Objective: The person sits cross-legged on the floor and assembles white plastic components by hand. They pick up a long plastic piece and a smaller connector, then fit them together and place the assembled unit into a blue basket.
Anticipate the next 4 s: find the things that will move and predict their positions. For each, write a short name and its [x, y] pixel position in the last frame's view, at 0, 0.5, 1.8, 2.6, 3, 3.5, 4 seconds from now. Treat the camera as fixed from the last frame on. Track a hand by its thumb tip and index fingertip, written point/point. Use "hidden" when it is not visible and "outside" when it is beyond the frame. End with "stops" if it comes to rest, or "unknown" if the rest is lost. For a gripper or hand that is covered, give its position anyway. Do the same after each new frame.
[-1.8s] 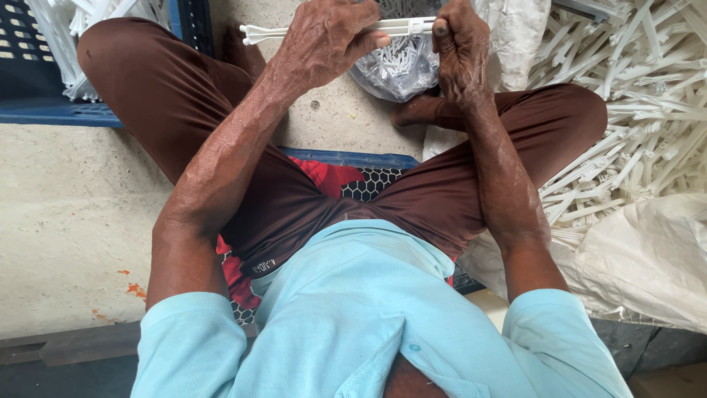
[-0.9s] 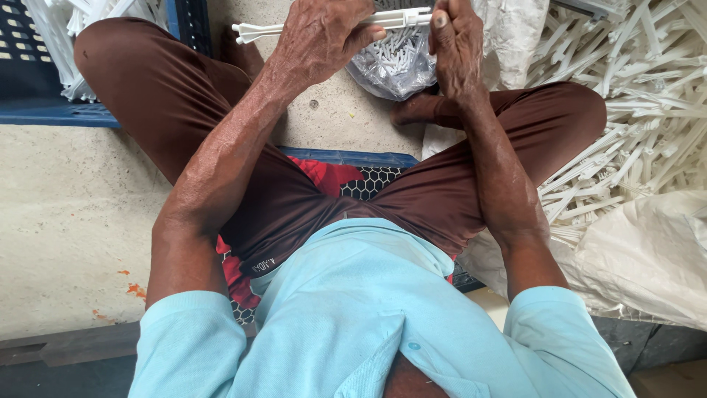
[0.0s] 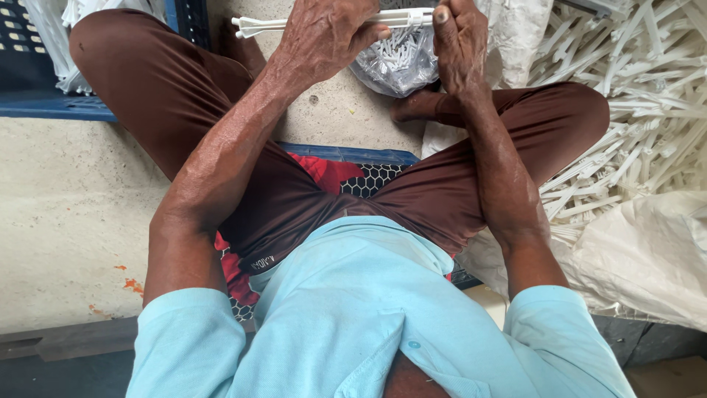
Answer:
left hand: [388, 37]/[368, 29] [388, 35]/[364, 28] [386, 41]/[364, 37] [386, 45]/[363, 38] [384, 32]/[369, 18] [381, 27]/[364, 25] outside
right hand: [443, 20]/[438, 32] [438, 16]/[438, 29] [433, 13]/[430, 30] [431, 28]/[441, 38] [437, 9]/[432, 42] outside/[452, 27] outside/[447, 22]

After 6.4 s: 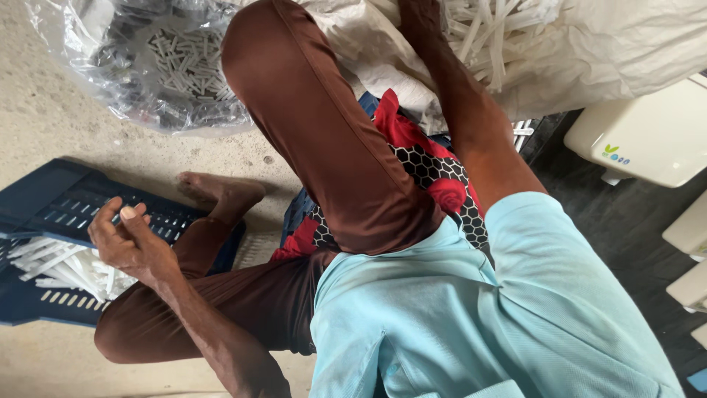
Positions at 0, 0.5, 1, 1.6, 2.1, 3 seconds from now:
bunch of long white plastic pieces: hidden hidden hidden [139, 251] [170, 228] [186, 206]
left hand: [123, 207]/[120, 201] [127, 212]/[121, 202] [113, 229]/[114, 217] [79, 282]/[44, 237] [131, 234]/[136, 212] [178, 243]/[169, 235]

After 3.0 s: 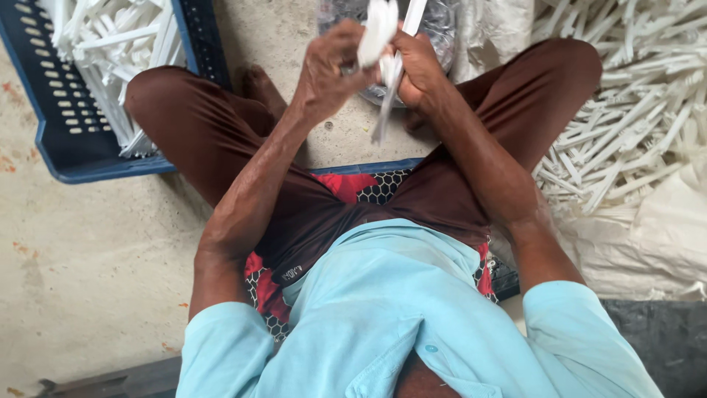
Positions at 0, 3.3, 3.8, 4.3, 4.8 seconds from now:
bunch of long white plastic pieces: [387, 61] hidden hidden hidden [315, 62]
handful of small white connectors: hidden hidden hidden [462, 21] [446, 43]

